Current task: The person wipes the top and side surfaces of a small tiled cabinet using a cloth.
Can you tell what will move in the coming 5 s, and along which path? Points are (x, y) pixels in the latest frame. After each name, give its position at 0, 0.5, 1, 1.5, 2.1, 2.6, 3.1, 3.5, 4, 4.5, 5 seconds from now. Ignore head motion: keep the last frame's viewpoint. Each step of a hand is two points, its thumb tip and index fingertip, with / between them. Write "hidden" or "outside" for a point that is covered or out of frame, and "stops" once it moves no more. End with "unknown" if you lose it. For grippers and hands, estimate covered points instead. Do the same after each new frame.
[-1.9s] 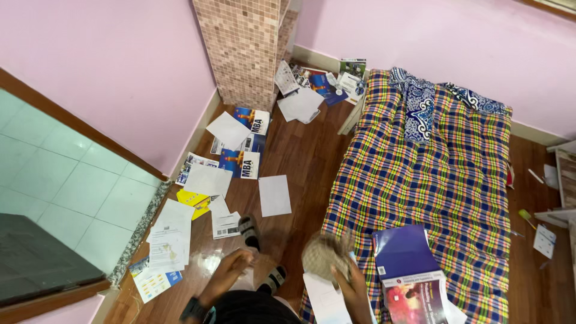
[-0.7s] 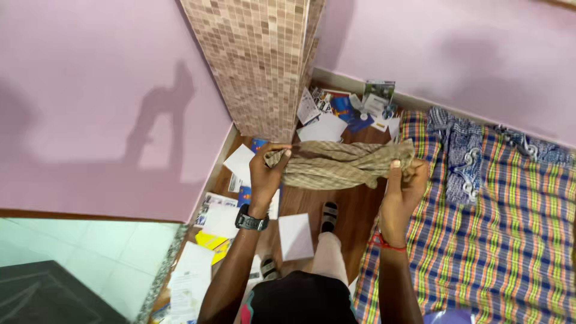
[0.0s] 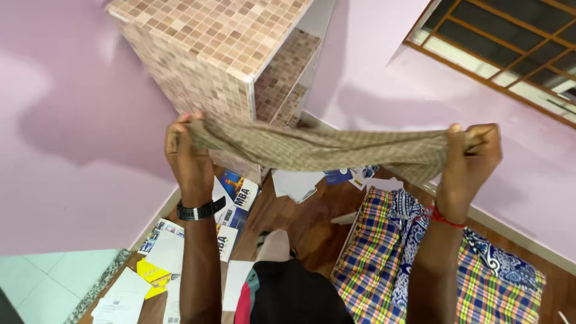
olive-brown checked cloth: (328, 149) (345, 105) (313, 82) (348, 70) (369, 50) (365, 31) (355, 34) (352, 40) (366, 16) (392, 13) (389, 9)
left hand: (189, 125)/(195, 115) (292, 91)/(313, 86) (308, 63)/(322, 69) (299, 82)/(307, 85) (316, 63)/(328, 70) (320, 26)/(306, 14) (308, 35)/(304, 19) (306, 32)/(307, 25) (313, 6)/(314, 6) outside outside
right hand: (455, 123)/(463, 146) (397, 81)/(403, 87) (330, 89)/(330, 97) (398, 27)/(397, 29) (410, 14)/(410, 17) outside/(419, 8) (401, 17)/(399, 9) (395, 29)/(393, 22) outside/(415, 5) outside outside

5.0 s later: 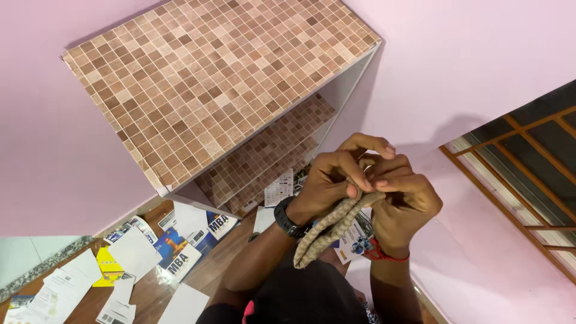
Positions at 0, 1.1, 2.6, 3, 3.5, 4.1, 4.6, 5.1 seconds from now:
olive-brown checked cloth: (331, 225) (357, 177) (319, 183) (321, 187) (317, 191) (225, 156) (168, 141) (177, 142)
left hand: (357, 193)/(363, 188) (335, 202)/(331, 152) (300, 194)/(300, 180) (302, 194)/(290, 158) (296, 188)/(302, 173) (185, 147)/(176, 146) (163, 142)/(144, 118) (175, 152)/(154, 133)
right hand: (368, 180)/(382, 187) (379, 157)/(402, 153) (335, 186)/(327, 188) (339, 189)/(353, 178) (343, 188)/(344, 177) (245, 111)/(254, 99) (165, 140)/(165, 115) (182, 149)/(170, 125)

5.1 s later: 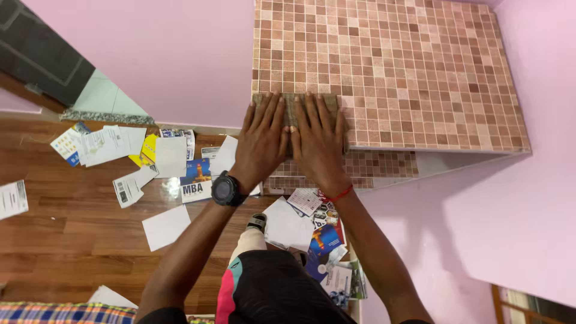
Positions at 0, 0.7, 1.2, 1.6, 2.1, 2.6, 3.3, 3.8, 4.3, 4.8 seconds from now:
olive-brown checked cloth: (293, 119) (276, 55) (270, 25) (271, 33) (262, 127) (264, 60) (273, 13) (266, 83) (261, 121) (265, 31)
left hand: (287, 127)/(281, 99) (266, 56)/(259, 25) (262, 22)/outside (260, 34)/(254, 3) (251, 133)/(244, 99) (254, 60)/(248, 26) (265, 15)/outside (259, 86)/(250, 54) (248, 127)/(243, 93) (254, 34)/(247, 1)
right hand: (294, 128)/(298, 100) (273, 55)/(278, 27) (271, 26)/outside (269, 33)/(273, 6) (260, 137)/(264, 103) (264, 65)/(266, 35) (273, 16)/outside (266, 88)/(267, 58) (260, 129)/(261, 97) (263, 35)/(263, 8)

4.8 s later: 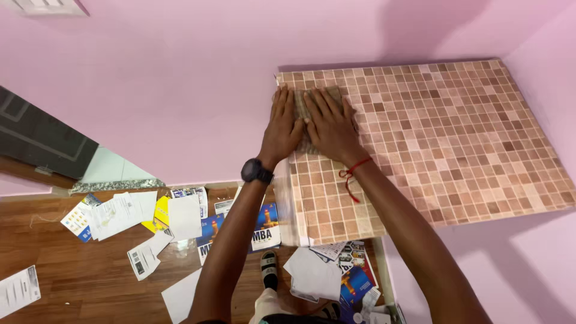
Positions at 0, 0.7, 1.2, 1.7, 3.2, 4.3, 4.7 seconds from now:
olive-brown checked cloth: (311, 115) (318, 124) (329, 236) (379, 163) (409, 189) (385, 188) (389, 161)
left hand: (299, 118)/(290, 89) (303, 131)/(292, 102) (321, 246)/(313, 206) (379, 163)/(378, 131) (419, 203)/(418, 163) (392, 207)/(387, 164) (397, 178)/(393, 139)
right hand: (309, 119)/(307, 94) (312, 127)/(309, 100) (329, 246)/(329, 211) (383, 167)/(388, 138) (414, 200)/(427, 169) (387, 194)/(400, 165) (388, 169)/(401, 140)

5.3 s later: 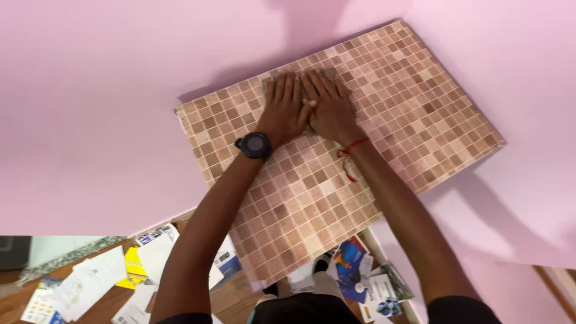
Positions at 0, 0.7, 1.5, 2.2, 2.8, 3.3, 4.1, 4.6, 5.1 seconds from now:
olive-brown checked cloth: (304, 97) (297, 101) (251, 184) (330, 68) (403, 90) (438, 150) (458, 129) (471, 106) (468, 135)
left hand: (311, 103)/(297, 76) (305, 106)/(288, 80) (271, 210)/(239, 168) (340, 79)/(323, 52) (415, 101)/(401, 69) (447, 171)/(436, 131) (467, 147)/(454, 111) (481, 120)/(466, 87) (481, 157)/(461, 117)
right hand: (306, 105)/(305, 77) (301, 105)/(296, 77) (254, 196)/(244, 162) (330, 78)/(330, 51) (405, 95)/(409, 70) (437, 156)/(445, 128) (457, 134)/(464, 107) (475, 108)/(480, 82) (465, 137)/(470, 109)

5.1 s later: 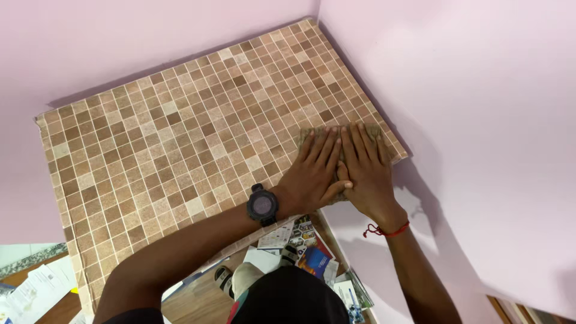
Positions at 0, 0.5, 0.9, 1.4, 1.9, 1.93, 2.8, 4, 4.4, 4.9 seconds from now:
olive-brown checked cloth: (342, 157) (316, 86) (307, 56) (311, 62) (319, 146) (317, 153) (310, 68) (336, 82) (367, 129) (353, 115)
left hand: (350, 184)/(337, 138) (325, 100)/(311, 67) (315, 64)/(301, 37) (319, 68)/(304, 40) (329, 169)/(313, 128) (328, 176)/(312, 135) (322, 78)/(305, 48) (348, 94)/(334, 61) (380, 151)/(365, 108) (361, 136)/(347, 98)
right hand: (341, 159)/(346, 128) (316, 91)/(318, 62) (310, 64)/(308, 34) (314, 66)/(312, 40) (320, 149)/(320, 119) (318, 155)/(319, 125) (311, 70)/(312, 43) (339, 84)/(341, 57) (369, 133)/(372, 104) (352, 119)/(355, 89)

